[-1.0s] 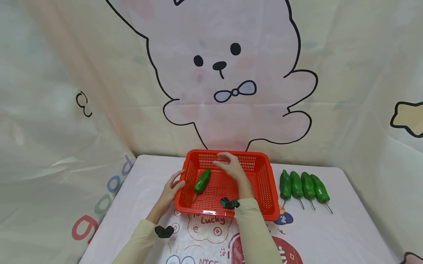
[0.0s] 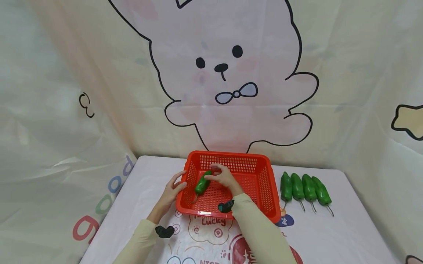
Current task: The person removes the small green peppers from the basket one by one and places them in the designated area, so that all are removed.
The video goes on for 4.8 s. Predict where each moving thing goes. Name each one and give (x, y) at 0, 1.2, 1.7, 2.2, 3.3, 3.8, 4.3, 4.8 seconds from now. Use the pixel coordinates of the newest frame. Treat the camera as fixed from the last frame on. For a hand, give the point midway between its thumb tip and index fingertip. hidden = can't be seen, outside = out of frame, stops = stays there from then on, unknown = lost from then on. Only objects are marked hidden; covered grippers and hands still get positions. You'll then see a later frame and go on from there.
right hand: (211, 172) (208, 176) (206, 177) (205, 177) (201, 177) (202, 179) stops

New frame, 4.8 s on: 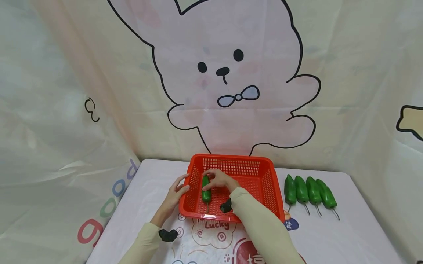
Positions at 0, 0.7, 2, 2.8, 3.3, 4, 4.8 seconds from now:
small green pepper: (207, 190) (208, 187) (210, 172) (241, 165) (264, 164) (308, 174) (336, 189)
right hand: (205, 183) (206, 181) (211, 164) (243, 158) (267, 158) (314, 169) (341, 184)

